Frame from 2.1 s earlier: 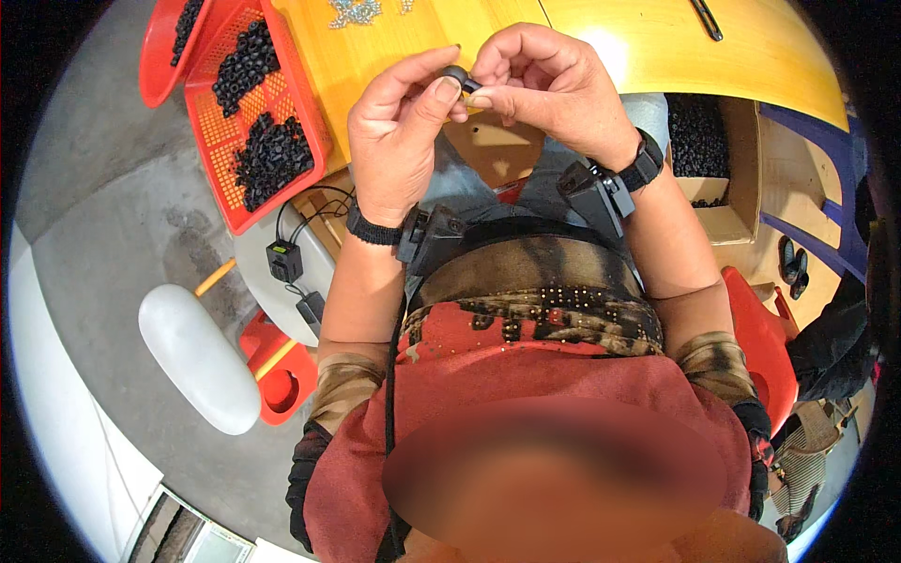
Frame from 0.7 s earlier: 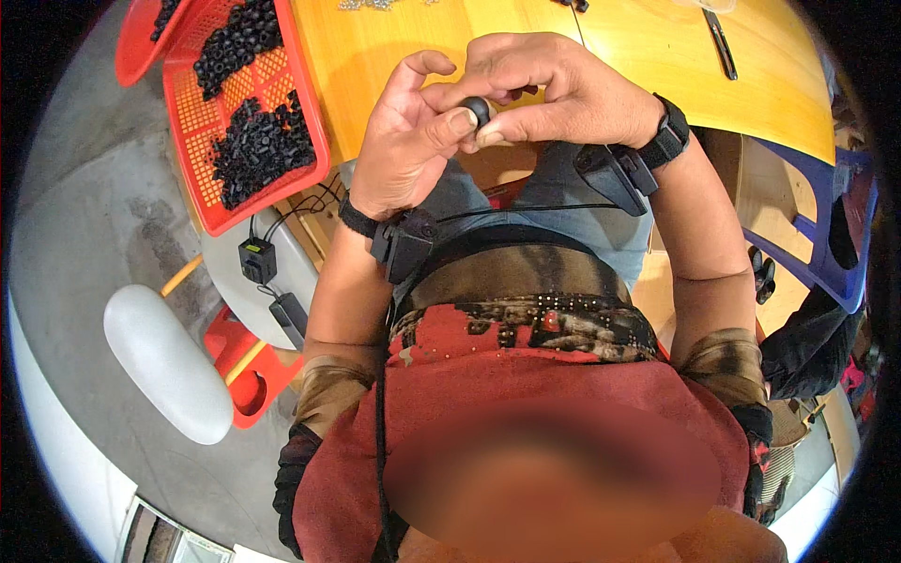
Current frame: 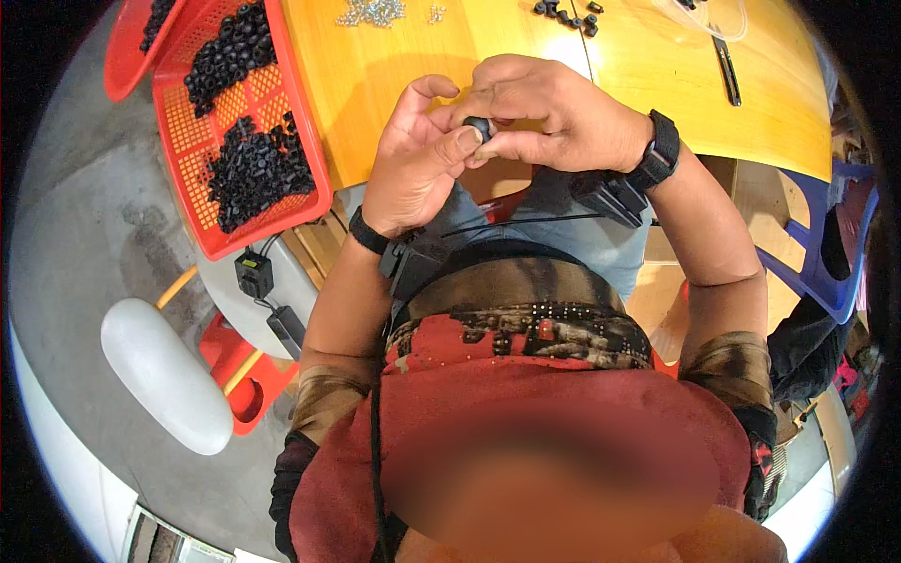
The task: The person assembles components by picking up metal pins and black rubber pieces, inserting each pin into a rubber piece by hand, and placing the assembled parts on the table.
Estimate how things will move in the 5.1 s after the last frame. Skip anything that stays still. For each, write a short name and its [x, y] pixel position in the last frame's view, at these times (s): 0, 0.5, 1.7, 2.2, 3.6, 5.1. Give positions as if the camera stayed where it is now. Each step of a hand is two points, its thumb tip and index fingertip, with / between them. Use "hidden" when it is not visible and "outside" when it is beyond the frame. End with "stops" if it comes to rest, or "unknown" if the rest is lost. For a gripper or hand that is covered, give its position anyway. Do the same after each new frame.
round black rubber cap: [476, 129] [481, 129] [453, 100] [455, 101] [465, 97] [495, 167]
small black rubber insert: hidden hidden [470, 108] [485, 105] [494, 102] [529, 185]
left hand: [465, 140]/[459, 87] [470, 122]/[470, 85] [438, 111]/[446, 80] [436, 111]/[454, 79] [446, 109]/[457, 75] [471, 178]/[482, 149]
right hand: [495, 155]/[465, 121] [491, 156]/[467, 132] [476, 117]/[484, 92] [498, 117]/[486, 98] [505, 113]/[500, 101] [554, 194]/[541, 180]

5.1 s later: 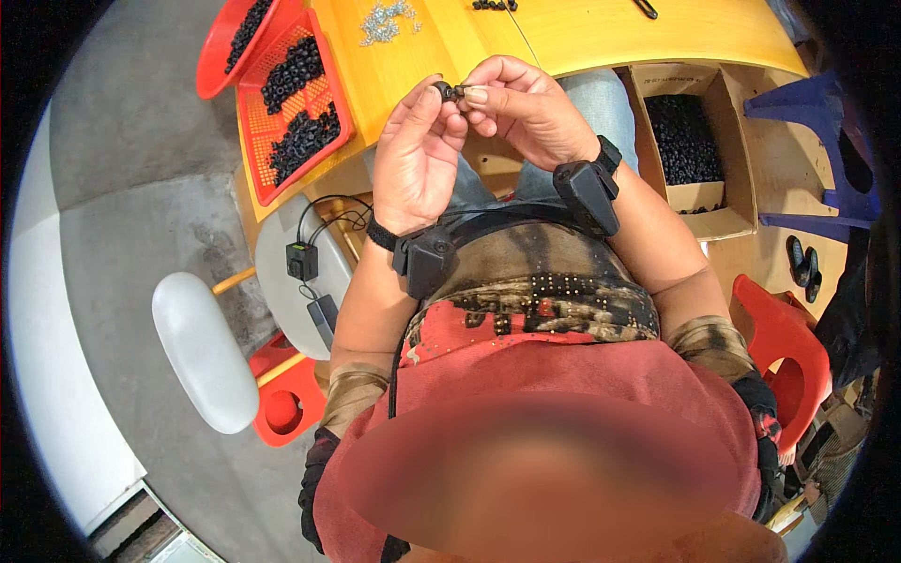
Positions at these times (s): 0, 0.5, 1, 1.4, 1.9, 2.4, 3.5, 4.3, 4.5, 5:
round black rubber cap: [442, 91] [449, 81] [451, 78] [450, 79] [451, 76] [445, 77] [438, 82] [446, 87] [429, 71] [435, 75]
left hand: [423, 97]/[432, 83] [432, 87]/[439, 76] [437, 82]/[439, 71] [438, 82]/[439, 71] [440, 87]/[443, 67] [440, 85]/[439, 67] [433, 84]/[424, 59] [439, 86]/[442, 65] [419, 77]/[431, 56] [429, 77]/[443, 68]
right hand: [480, 94]/[472, 90] [484, 84]/[476, 76] [478, 86]/[475, 78] [476, 88]/[476, 79] [475, 88]/[478, 79] [467, 92]/[467, 75] [449, 94]/[430, 76] [455, 100]/[432, 89] [438, 87]/[422, 67] [444, 80]/[427, 67]

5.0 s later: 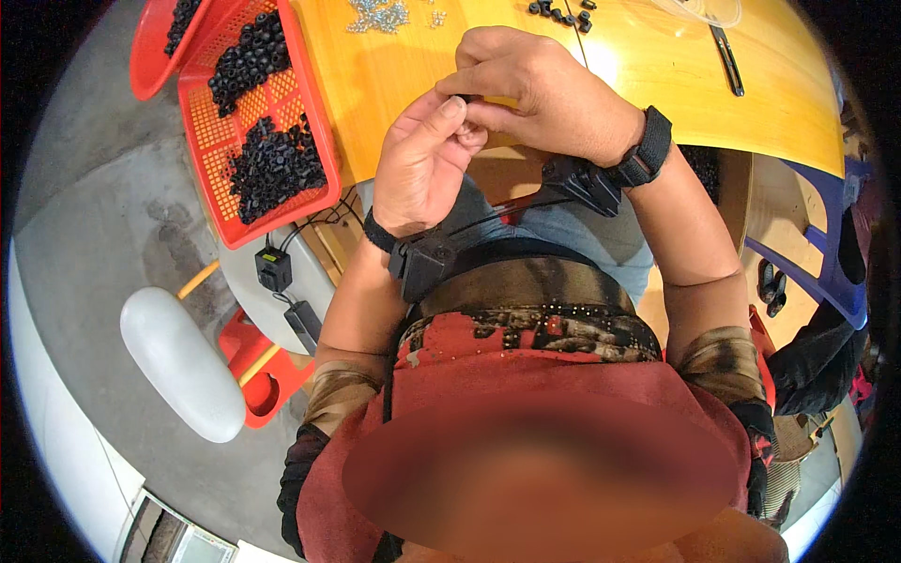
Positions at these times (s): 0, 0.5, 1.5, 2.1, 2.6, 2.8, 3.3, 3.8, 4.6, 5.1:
round black rubber cap: [462, 99] [466, 95] [464, 120] [481, 118] [629, 7] hidden hidden hidden hidden hidden
small black rubber piece: hidden hidden hidden hidden hidden hidden hidden hidden [566, 18] [524, 19]
left hand: [452, 100]/[470, 85] [442, 92]/[470, 85] [436, 127]/[477, 108] [456, 114]/[479, 108] [449, 93]/[474, 84] [450, 91]/[474, 81] [460, 100]/[480, 87] [459, 99]/[476, 86] [461, 103]/[481, 89] [465, 108]/[486, 91]
right hand: [476, 112]/[454, 88] [483, 102]/[464, 76] [421, 141]/[420, 91] [492, 133]/[476, 102] [634, 25]/[632, 12] outside [662, 1]/outside [593, 51]/[594, 37] [562, 26]/[565, 15] [533, 28]/[534, 19]

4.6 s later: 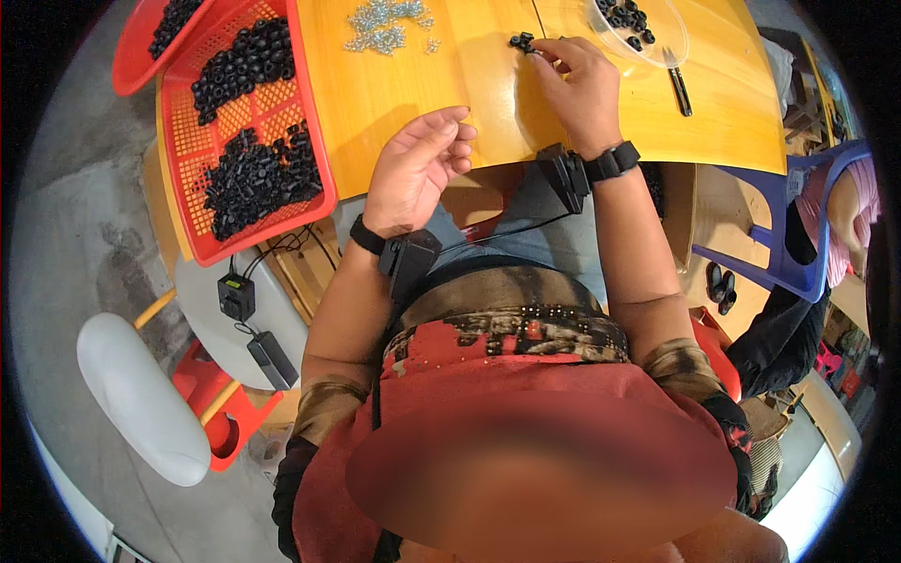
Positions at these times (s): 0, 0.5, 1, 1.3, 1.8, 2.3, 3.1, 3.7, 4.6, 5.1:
small black rubber piece: [538, 52] [504, 52] [474, 131] [467, 128] [455, 122] [463, 127] [499, 73] [512, 73] [512, 73] hidden
left hand: [442, 126]/[460, 115] [448, 130]/[465, 116] [449, 126]/[456, 122] [439, 133]/[446, 117] [432, 129]/[434, 105] [440, 133]/[441, 106] [402, 156]/[414, 142] [220, 115]/[216, 117] [207, 133]/[206, 128] [366, 278]/[363, 251]
right hand: [534, 59]/[537, 49] [510, 61]/[511, 52] [477, 142]/[469, 124] [468, 144]/[459, 127] [475, 129]/[468, 111] [478, 137]/[464, 117] [503, 78]/[505, 73] [526, 86]/[527, 64] outside/[549, 543] [613, 545]/[604, 526]

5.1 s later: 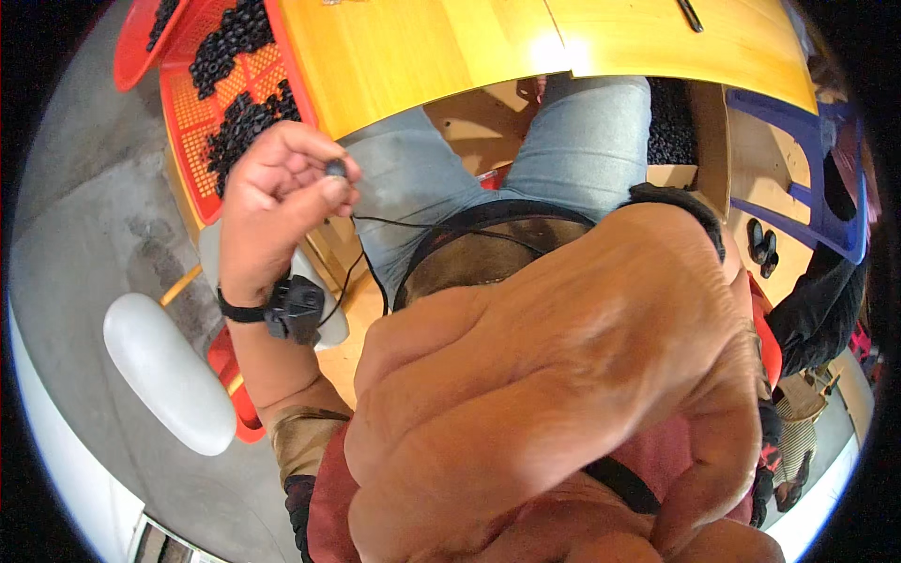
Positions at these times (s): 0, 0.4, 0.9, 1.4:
round black rubber cap: [335, 170] [419, 118] [394, 51] [389, 52]
left hand: [337, 182]/[334, 155] [419, 127]/[427, 106] [393, 52]/[393, 38] [388, 57]/[388, 41]
right hand: [632, 541]/[615, 503] [677, 469]/[655, 425] [415, 37]/[397, 25] outside

